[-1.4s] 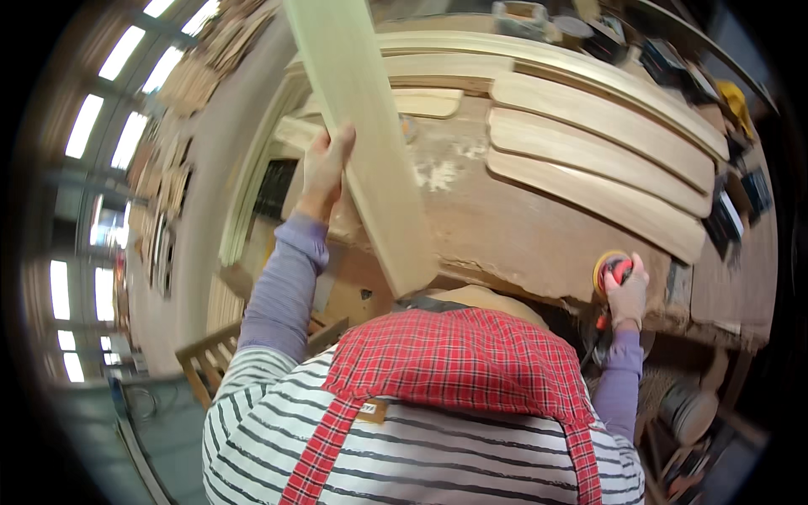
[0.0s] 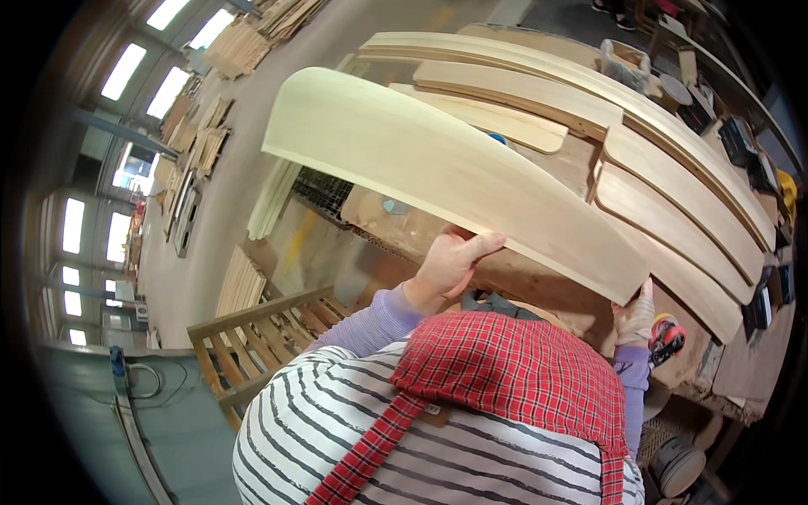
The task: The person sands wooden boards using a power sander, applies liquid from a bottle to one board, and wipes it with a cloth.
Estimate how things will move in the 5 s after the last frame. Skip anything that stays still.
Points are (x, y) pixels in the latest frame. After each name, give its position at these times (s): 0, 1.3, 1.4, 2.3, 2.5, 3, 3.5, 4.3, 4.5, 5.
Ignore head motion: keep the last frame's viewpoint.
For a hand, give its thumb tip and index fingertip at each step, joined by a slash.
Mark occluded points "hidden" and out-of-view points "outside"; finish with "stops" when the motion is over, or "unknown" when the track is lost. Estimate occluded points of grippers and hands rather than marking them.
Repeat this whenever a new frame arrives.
pale wooden board with rounded corners: (457, 177) (497, 222) (499, 223) (675, 94) (726, 194) (685, 253) (684, 244) (678, 257) stops
red and yellow power sander: (665, 337) (665, 337) (665, 337) (665, 337) (665, 337) (665, 337) (665, 337) (570, 284) (538, 270) (550, 276)
left hand: (498, 237)/(501, 206) (426, 229)/(441, 218) (425, 228)/(441, 216) (678, 63)/(672, 44) (761, 190)/(760, 174) (714, 271)/(714, 251) (666, 264)/(689, 250) (460, 144)/(455, 111) (488, 118)/(497, 84) (501, 104)/(527, 80)
right hand: (650, 271)/(640, 265) (655, 287)/(653, 270) (670, 284)/(658, 269) (667, 406)/(663, 394) (646, 413)/(641, 401) (585, 443)/(583, 431) (638, 374)/(659, 376) (574, 295)/(594, 271) (533, 284)/(554, 258) (551, 278)/(576, 284)

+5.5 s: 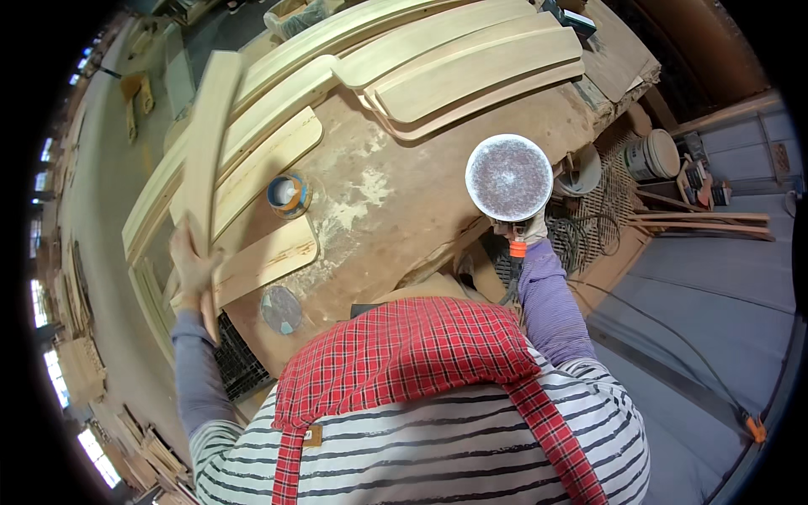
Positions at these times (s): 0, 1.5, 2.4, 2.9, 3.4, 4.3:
red and yellow power sander: (509, 181) (491, 154) (466, 176) (499, 160) (433, 241) (524, 175)
pale wooden board with rounded corners: (205, 170) (420, 228) (419, 238) (427, 238) (436, 217) (438, 219)
left hand: (219, 253)/(187, 215) (378, 242)/(375, 236) (379, 249)/(377, 244) (374, 256)/(373, 252) (389, 233)/(388, 231) (397, 234)/(387, 235)
right hand: (533, 183)/(508, 182) (491, 156)/(503, 138) (462, 182)/(471, 160) (497, 163)/(510, 143) (439, 251)/(438, 236) (522, 182)/(533, 161)

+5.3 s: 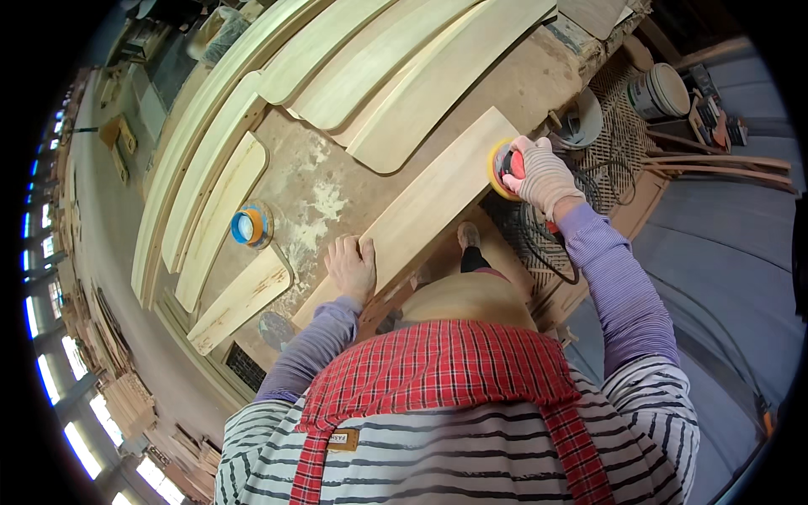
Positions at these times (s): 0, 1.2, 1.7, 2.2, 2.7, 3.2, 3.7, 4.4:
red and yellow power sander: (509, 167) (517, 144) (472, 170) (515, 119) (420, 222) (515, 122) (510, 152) (418, 183)
pale wooden board with rounded corners: (417, 212) (410, 215) (406, 216) (413, 210) (406, 203) (417, 210) (410, 212) (400, 226)
right hand: (511, 178)/(519, 144) (515, 154)/(528, 128) (475, 187)/(481, 159) (516, 128)/(528, 99) (424, 234)/(429, 210) (511, 125)/(529, 101) (505, 160)/(520, 132) (426, 197)/(428, 178)

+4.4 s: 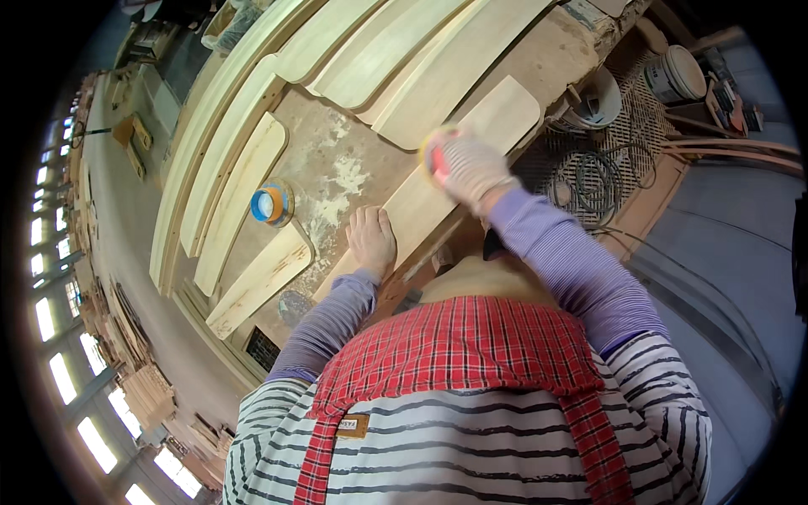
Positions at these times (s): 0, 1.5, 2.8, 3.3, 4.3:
red and yellow power sander: (438, 155) (428, 173) (494, 152) (458, 155) (364, 279)
pale wooden board with rounded corners: (422, 202) (411, 226) (418, 211) (412, 210) (422, 193)
left hand: (384, 213)/(381, 212) (342, 268)/(342, 266) (339, 274)/(339, 275) (431, 241)/(434, 214) (328, 296)/(325, 285)
right hand: (447, 169)/(448, 151) (428, 180)/(440, 152) (489, 155)/(503, 128) (454, 165)/(467, 126) (372, 307)/(360, 287)

